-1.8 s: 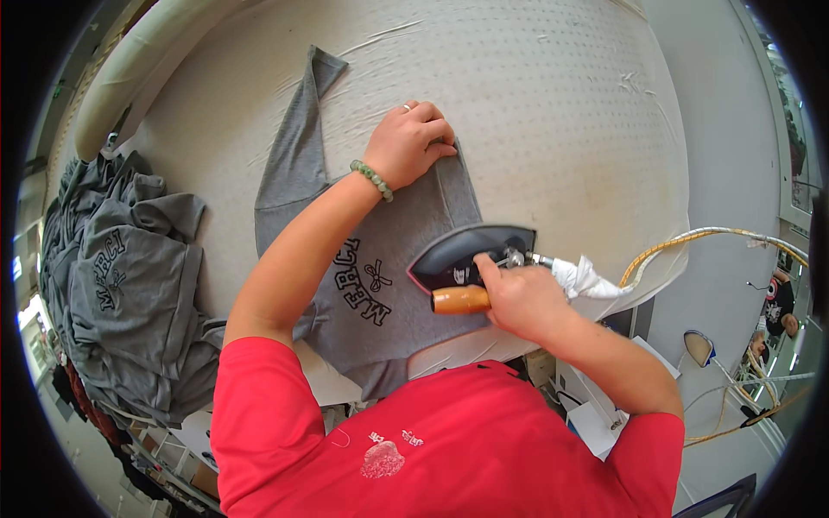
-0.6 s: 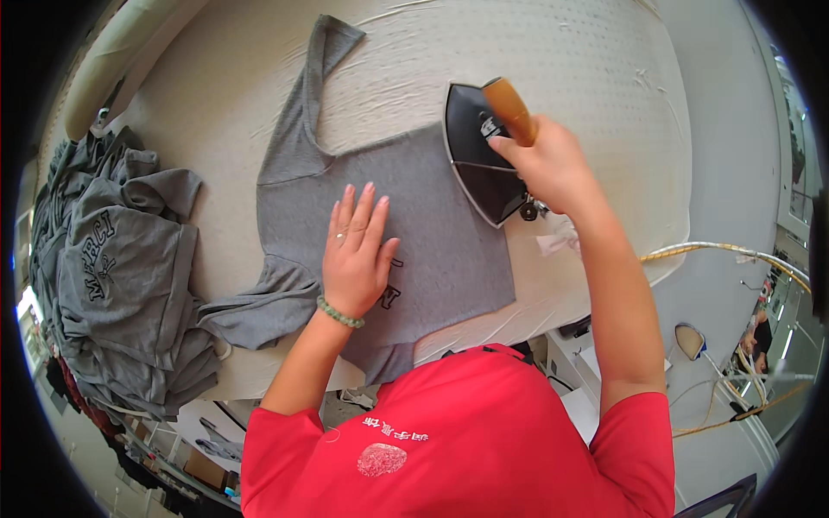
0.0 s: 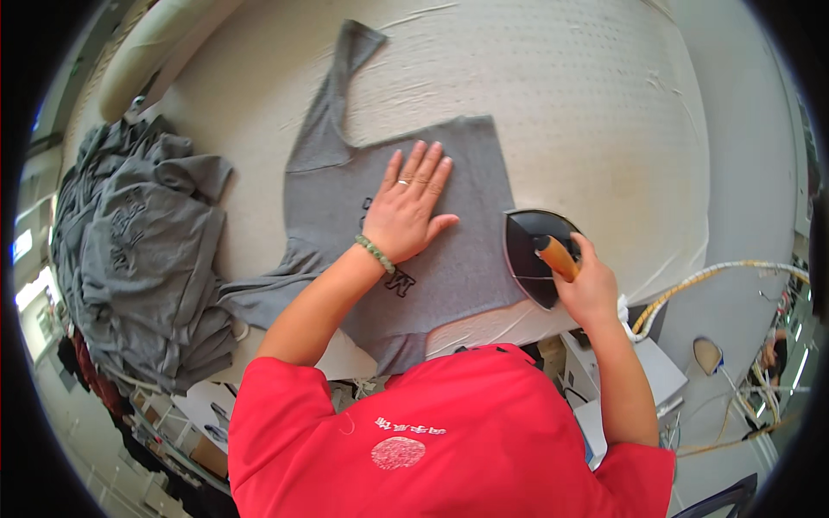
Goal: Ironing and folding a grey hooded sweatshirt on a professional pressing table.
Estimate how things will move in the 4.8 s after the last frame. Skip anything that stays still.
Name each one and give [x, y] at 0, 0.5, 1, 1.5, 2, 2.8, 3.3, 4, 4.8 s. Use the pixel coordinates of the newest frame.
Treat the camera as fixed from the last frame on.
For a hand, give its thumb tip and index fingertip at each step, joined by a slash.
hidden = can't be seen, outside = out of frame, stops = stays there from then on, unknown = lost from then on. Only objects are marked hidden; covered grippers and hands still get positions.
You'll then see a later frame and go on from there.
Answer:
black steam iron with wooden handle: [541, 255] [545, 252] [522, 240] [394, 175] [507, 237] [605, 250] [610, 258] stops
grey MERCI hooded sweatshirt: [402, 233] [404, 236] [402, 233] [393, 242] [398, 235] [402, 241] [414, 359] [312, 459] [275, 507]
left hand: [451, 211]/[450, 162] [347, 159]/[343, 162] [321, 151]/[292, 142] [298, 151]/[292, 163] [301, 195]/[272, 179] [349, 338]/[364, 332] [417, 422]/[430, 419] [324, 474]/[325, 468] outside
right hand: [555, 270]/[572, 243] [560, 260]/[574, 234] [533, 252]/[546, 217] [391, 190]/[400, 174] [525, 248]/[538, 220] [611, 220]/[623, 198] [368, 313]/[352, 305] [243, 402]/[236, 394] [260, 482]/[247, 481]

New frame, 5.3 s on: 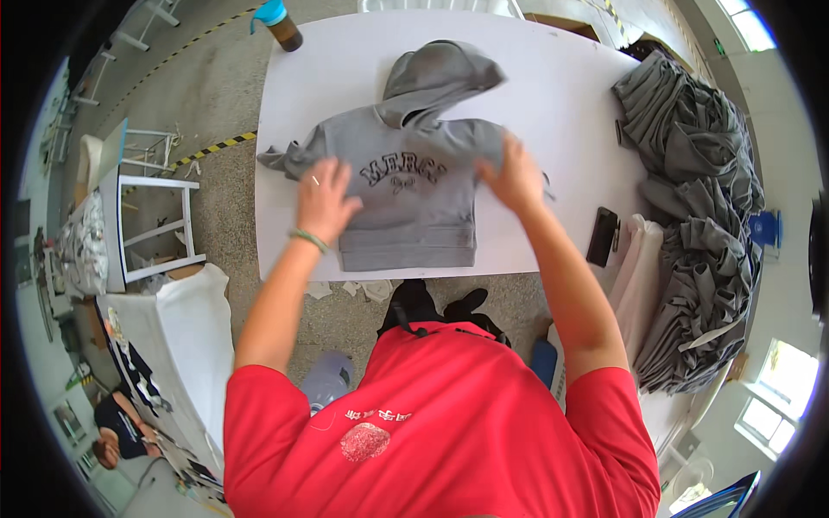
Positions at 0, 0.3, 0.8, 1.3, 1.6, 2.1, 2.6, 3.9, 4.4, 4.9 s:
grey MERCI hooded sweatshirt: [404, 181] [407, 172] [401, 169] [413, 194] [657, 476] stops
grey MERCI hooded sweatshirt: [699, 373] [699, 373] [699, 373] [699, 373] [699, 373] [699, 373] [703, 369] [607, 449] [601, 466] [611, 477]
grey hooded sweatshirt: hidden hidden hidden hidden hidden hidden hidden [655, 355] [659, 356] [732, 343]
left hand: [354, 199]/[346, 167] [363, 237]/[350, 223] [346, 217]/[333, 222] [355, 255]/[344, 259] [336, 206]/[325, 208] [603, 366]/[602, 360] [687, 358]/[696, 344] [624, 398]/[624, 381] [662, 374]/[654, 372] [756, 381]/[763, 361]
right hand: [482, 163]/[503, 139] [463, 215]/[477, 206] [469, 212]/[481, 212] [474, 254]/[484, 250] [500, 327]/[505, 326] [484, 426]/[480, 427] [475, 443]/[469, 441] [565, 482]/[572, 477] [583, 517]/[587, 512] [607, 508]/[610, 500]

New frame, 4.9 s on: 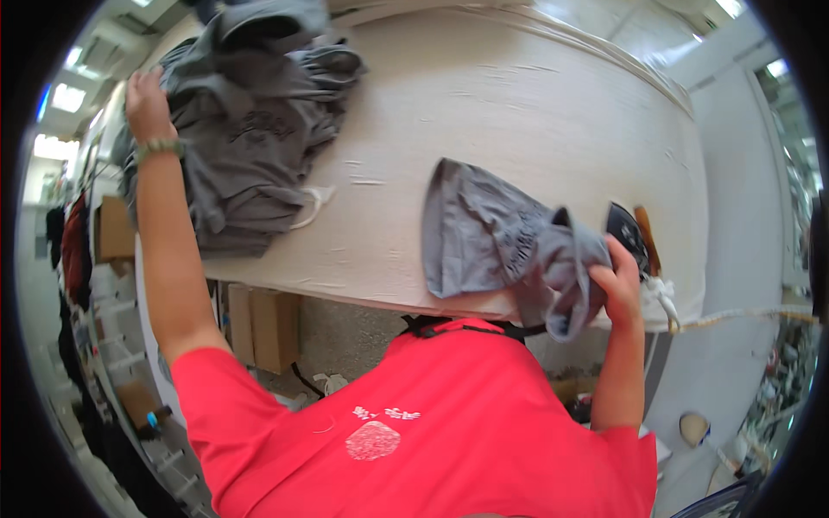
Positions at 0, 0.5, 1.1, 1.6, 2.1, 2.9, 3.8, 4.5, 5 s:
grey MERCI hooded sweatshirt: [508, 243] [478, 201] [424, 207] [432, 211] [512, 247] [445, 238] [460, 232] stops
grey hooded sweatshirt: [246, 45] [301, 62] [301, 62] [301, 62] hidden hidden hidden hidden hidden
left hand: [151, 65]/[145, 68] [355, 167]/[357, 155] [443, 225]/[463, 221] [432, 217]/[436, 218] [377, 199]/[382, 195] [372, 218]/[369, 205] [481, 285]/[480, 280] [528, 261]/[534, 231] [540, 275]/[541, 239]
right hand: [594, 270]/[586, 246] [605, 236]/[586, 208] [525, 248]/[521, 231] [558, 279]/[556, 267] [669, 315]/[689, 305] [600, 218]/[602, 205] [577, 228]/[579, 223] [562, 225]/[568, 216] [556, 260]/[561, 230]

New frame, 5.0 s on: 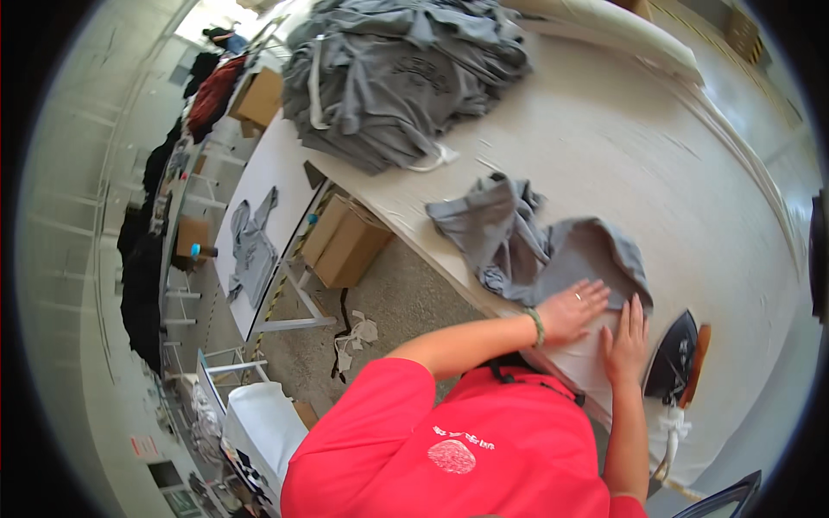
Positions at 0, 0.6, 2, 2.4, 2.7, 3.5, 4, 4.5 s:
black steam iron with wooden handle: [676, 359] [676, 350] [672, 349] [647, 352] [633, 330] [634, 305] [621, 283] [687, 369]
grey MERCI hooded sweatshirt: [538, 253] [534, 248] [555, 257] [555, 257] [535, 252] [536, 250] [535, 253] [531, 246]
left hand: [586, 334]/[607, 301] [627, 339]/[648, 303] [640, 504]/[665, 511] [554, 339]/[568, 317] [532, 331]/[547, 310] [550, 228]/[538, 228] [546, 223]/[537, 223] [605, 290]/[607, 278]
right hand: [609, 329]/[629, 302] [684, 364]/[710, 346] [682, 343]/[683, 356] [668, 345]/[679, 340] [642, 330]/[653, 318] [642, 296]/[654, 301] [628, 282]/[640, 284] [704, 365]/[714, 364]

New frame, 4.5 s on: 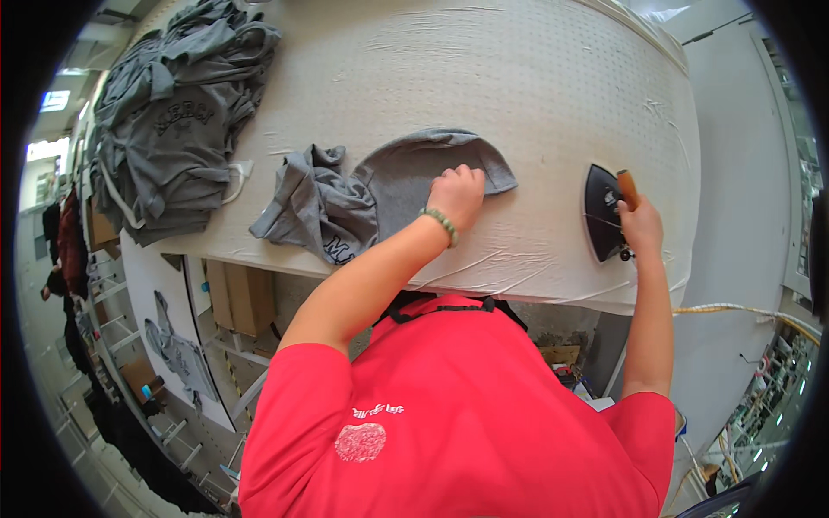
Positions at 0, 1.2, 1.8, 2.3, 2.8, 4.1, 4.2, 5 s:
grey MERCI hooded sweatshirt: [369, 197] [417, 249] [271, 81] [338, 124] [343, 136] [308, 110] [347, 129] [335, 156]
left hand: [467, 192]/[463, 179] [282, 250]/[293, 238] [167, 178]/[173, 158] [234, 188]/[243, 179] [307, 178]/[317, 184] [260, 166]/[257, 170] [317, 191]/[314, 195] [316, 219]/[311, 223]
right hand: [622, 204]/[633, 196] [544, 234]/[547, 228] [583, 139]/[584, 130] [531, 200]/[528, 193] [477, 244]/[479, 249] [559, 175]/[554, 156] [534, 214]/[532, 203] [508, 233]/[507, 225]

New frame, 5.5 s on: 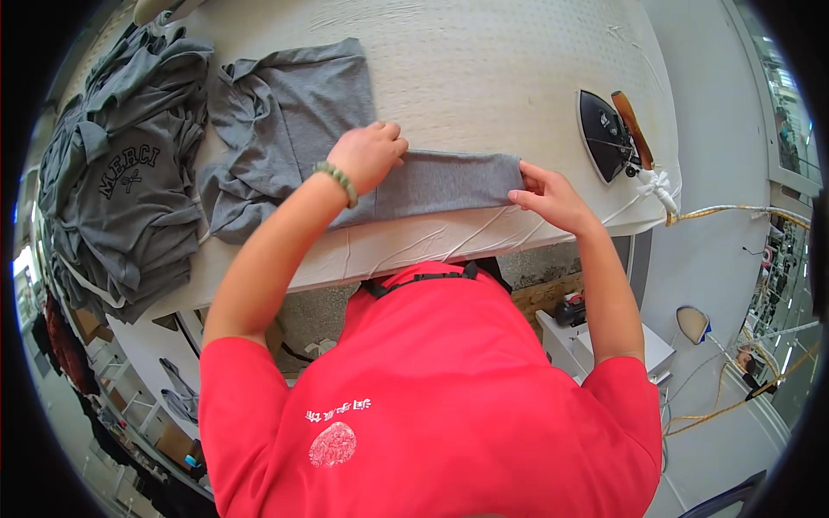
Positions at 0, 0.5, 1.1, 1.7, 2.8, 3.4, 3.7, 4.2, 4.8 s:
black steam iron with wooden handle: [611, 135] [611, 135] [611, 135] [611, 135] [614, 136] [545, 178] [532, 172] [461, 154] [457, 153]
grey MERCI hooded sweatshirt: [304, 136] [306, 138] [311, 142] [312, 139] [323, 149] [331, 161] [322, 163] [314, 162] [306, 142]
left hand: [398, 153]/[399, 143] [393, 172]/[397, 155] [461, 193]/[466, 164] [486, 194]/[489, 173] [504, 194]/[502, 156] [510, 199]/[506, 155] [478, 186]/[466, 154] [408, 176]/[396, 158] [380, 149]/[380, 137]
right hand: [511, 196]/[506, 177] [515, 199]/[510, 177] [509, 183]/[504, 168] [510, 181]/[511, 164] [618, 136]/[630, 118] [551, 180]/[546, 159] [538, 173]/[536, 154] [472, 149]/[470, 128] [471, 147]/[466, 120]

